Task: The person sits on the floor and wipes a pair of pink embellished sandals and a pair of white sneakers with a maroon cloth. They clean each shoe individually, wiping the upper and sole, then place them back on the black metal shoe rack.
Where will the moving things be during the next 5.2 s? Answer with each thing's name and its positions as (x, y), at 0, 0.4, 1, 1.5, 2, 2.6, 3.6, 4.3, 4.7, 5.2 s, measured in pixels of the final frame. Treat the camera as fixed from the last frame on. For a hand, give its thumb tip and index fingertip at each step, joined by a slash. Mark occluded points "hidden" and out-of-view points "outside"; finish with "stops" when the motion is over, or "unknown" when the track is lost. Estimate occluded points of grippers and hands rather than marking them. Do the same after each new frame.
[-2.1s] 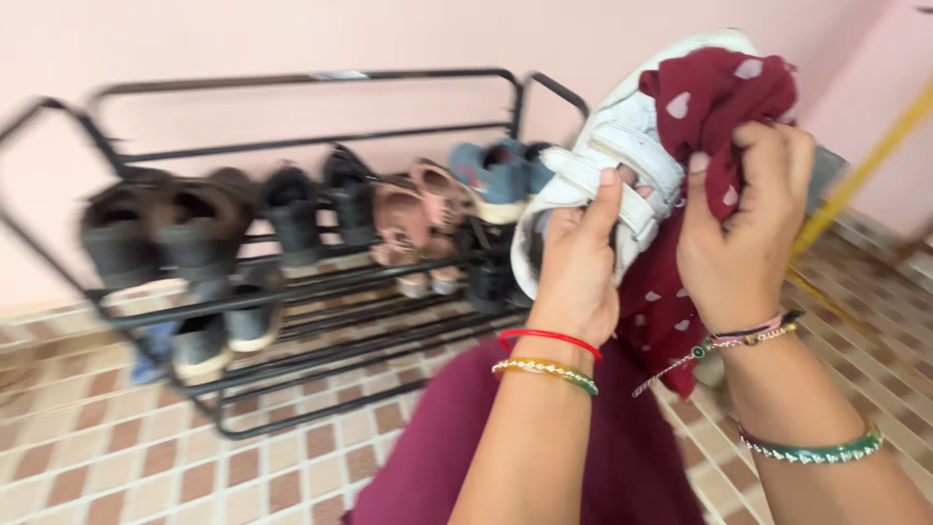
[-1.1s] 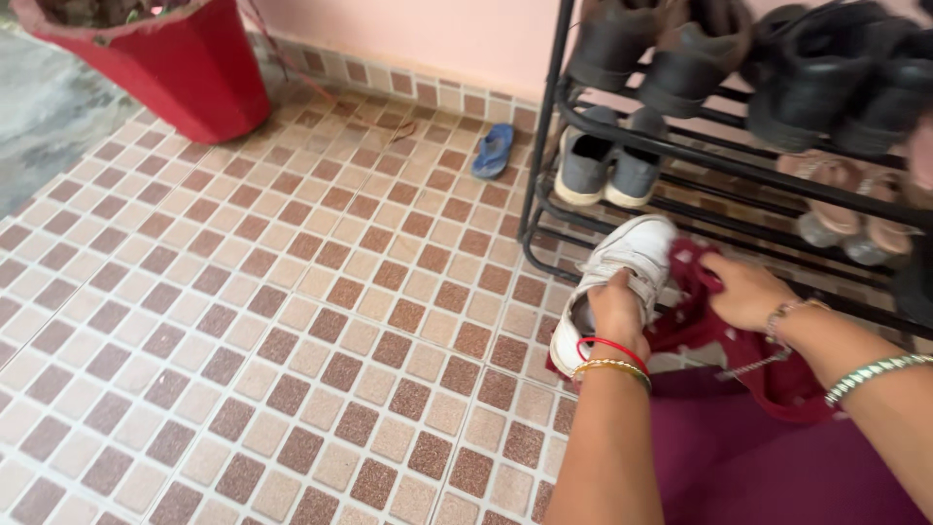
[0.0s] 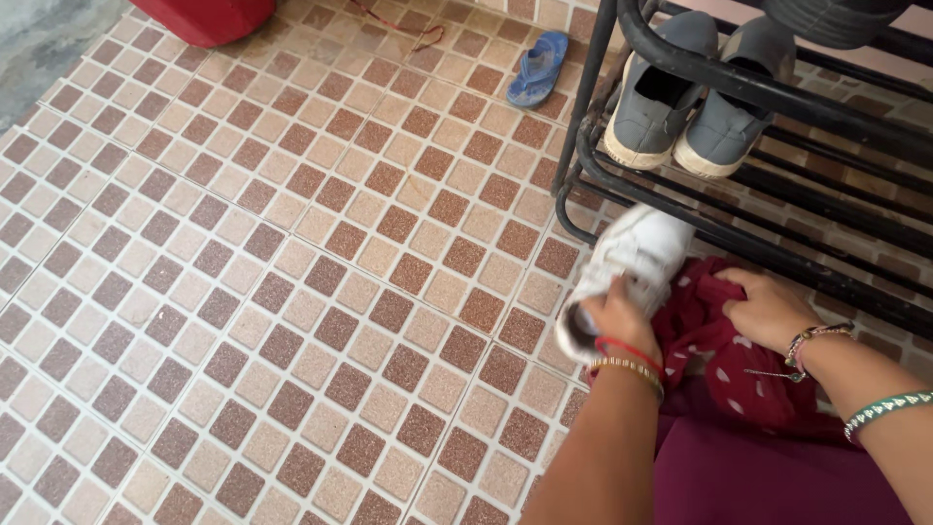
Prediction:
white velcro sneaker: (624, 277) (609, 220) (623, 176) (619, 212) stops
maroon patterned cloth: (722, 350) (697, 331) (702, 314) (700, 337) outside hidden outside outside outside outside
left hand: (620, 277)/(613, 286) (655, 257)/(640, 213) (636, 216)/(651, 184) (672, 335)/(661, 274) outside unknown
right hand: (731, 311)/(718, 279) (719, 299)/(712, 268) (714, 286)/(713, 253) (713, 313)/(701, 283) unknown

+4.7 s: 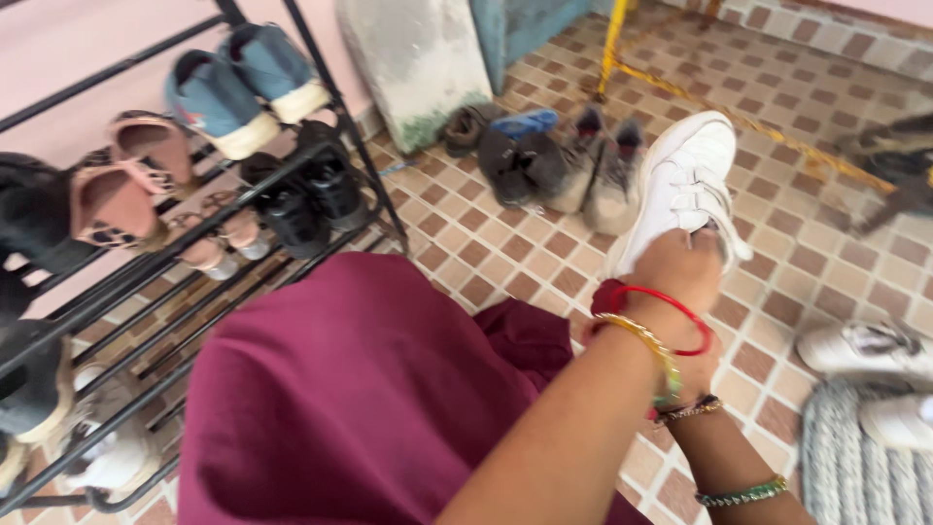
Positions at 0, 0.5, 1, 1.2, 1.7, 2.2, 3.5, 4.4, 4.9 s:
white velcro sneaker: (682, 197) (595, 142) (444, 140) (415, 159) (422, 248) (416, 240) (373, 197) (394, 222) (397, 222)
maroon patterned cloth: (612, 303) (567, 284) (507, 295) (577, 346) (542, 147) (562, 194) (513, 248) (525, 170) (548, 265)
left hand: (715, 235)/(692, 249) (712, 164)/(617, 184) (491, 123)/(538, 118) (450, 125)/(510, 124) (437, 166)/(517, 146) (418, 183)/(506, 160) (360, 205)/(451, 158) (387, 204)/(471, 171) (416, 188)/(469, 167)
right hand: (619, 323)/(636, 298) (587, 263)/(600, 222) (524, 204)/(542, 171) (605, 312)/(591, 269) (474, 180)/(462, 142) (490, 150)/(488, 127) (529, 275)/(522, 224) (522, 179)/(555, 135) (551, 223)/(530, 220)

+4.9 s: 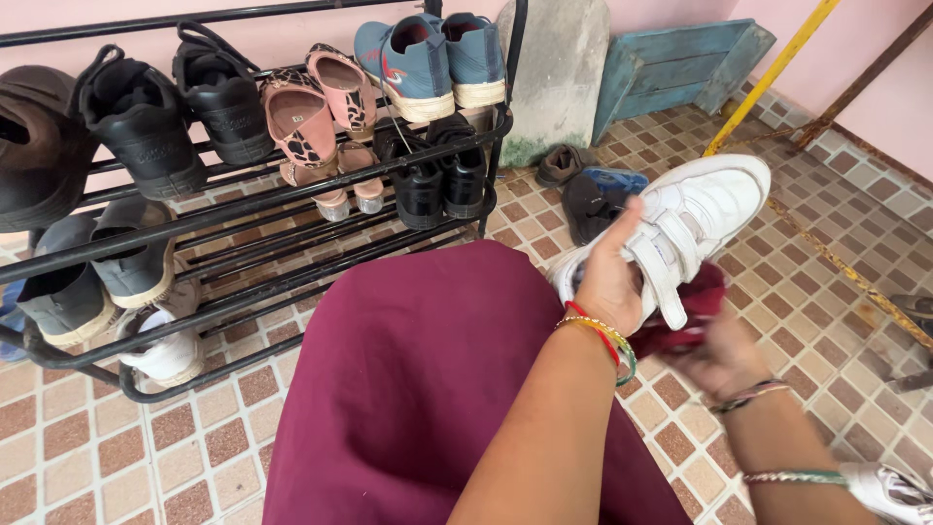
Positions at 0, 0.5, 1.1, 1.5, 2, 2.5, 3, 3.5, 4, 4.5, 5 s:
white velcro sneaker: (671, 233) (651, 264) (630, 265) (676, 231) (704, 179) (691, 215) (689, 290) (633, 276) (642, 273) (651, 245) (652, 255)
maroon patterned cloth: (688, 314) (685, 209) (656, 211) (795, 203) (743, 288) (785, 244) (745, 276) (697, 247) (680, 234) (664, 292) (661, 353)
left hand: (626, 204)/(669, 203) (699, 279)/(688, 285) (684, 293)/(698, 284) (699, 244)/(713, 247) (648, 186)/(689, 166) (805, 245)/(769, 249) (724, 340)/(716, 298) (665, 265)/(654, 262) (635, 236)/(635, 234) (607, 226)/(619, 233) (609, 222)/(624, 226)
right hand: (712, 278)/(680, 268) (686, 237)/(653, 205) (681, 234)/(649, 210) (802, 220)/(819, 184) (708, 319)/(757, 281) (767, 259)/(796, 247) (729, 271)/(748, 248) (689, 283)/(706, 251) (684, 276)/(680, 246) (643, 334)/(652, 304) (663, 379)/(667, 349)

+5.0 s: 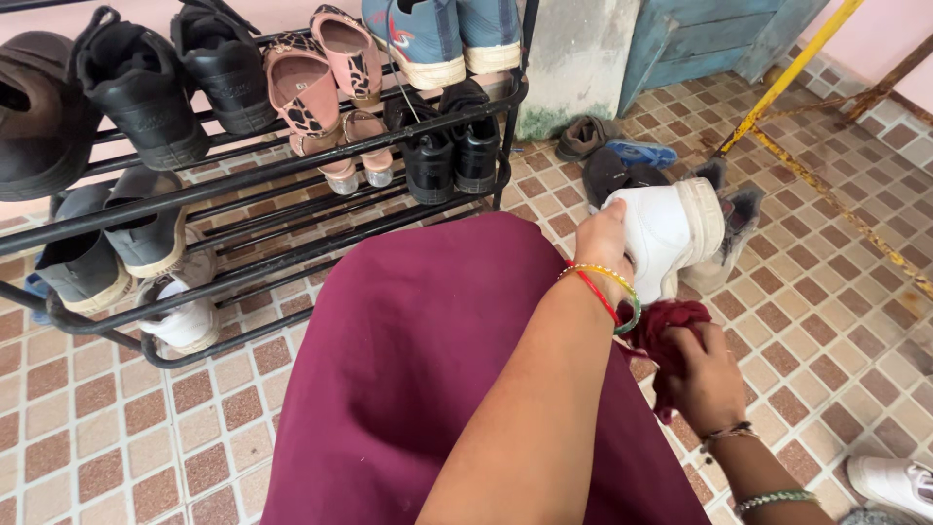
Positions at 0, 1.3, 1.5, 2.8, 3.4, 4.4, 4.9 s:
white velcro sneaker: (663, 233) (692, 261) (688, 243) (689, 203) (653, 232) (660, 226) (688, 210)
maroon patterned cloth: (668, 335) (751, 287) (738, 288) (713, 263) (717, 194) (683, 196) (760, 279)
left hand: (619, 198)/(635, 202) (696, 303)/(708, 308) (695, 302)/(705, 306) (632, 183)/(691, 202) (634, 183)/(670, 231) (597, 206)/(661, 199) (644, 180)/(684, 187)
right hand: (669, 362)/(674, 332) (767, 254)/(765, 238) (732, 273)/(750, 245) (713, 284)/(751, 260) (691, 205)/(716, 178) (664, 228)/(683, 189) (769, 259)/(804, 238)

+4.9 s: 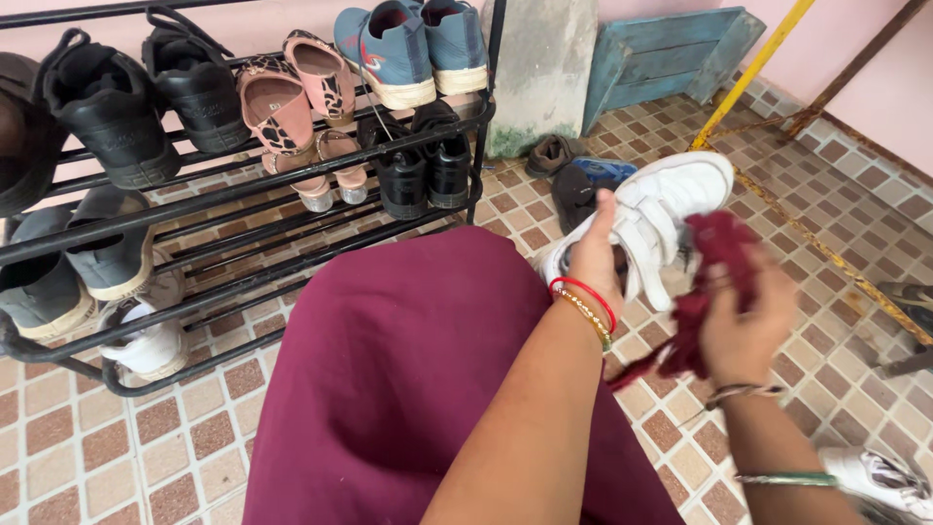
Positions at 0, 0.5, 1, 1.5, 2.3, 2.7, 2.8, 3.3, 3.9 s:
white velcro sneaker: (644, 222) (614, 253) (623, 244) (620, 221) (630, 218) (637, 159) (639, 113) (240, 243) (234, 364)
maroon patterned cloth: (711, 284) (640, 195) (679, 238) (655, 329) (747, 218) (753, 49) (753, 79) (307, 161) (364, 279)
left hand: (602, 195)/(639, 201) (607, 215)/(630, 247) (593, 216)/(617, 247) (582, 206)/(613, 209) (661, 237)/(664, 232) (661, 164)/(674, 175) (661, 116)/(674, 122) (162, 207)/(212, 180) (214, 326)/(218, 324)
right hand: (719, 265)/(747, 245) (633, 206)/(649, 178) (673, 241)/(695, 231) (685, 281)/(677, 280) (746, 176)/(769, 167) (722, 63)/(762, 18) outside (250, 147)/(244, 90) (326, 280)/(316, 242)

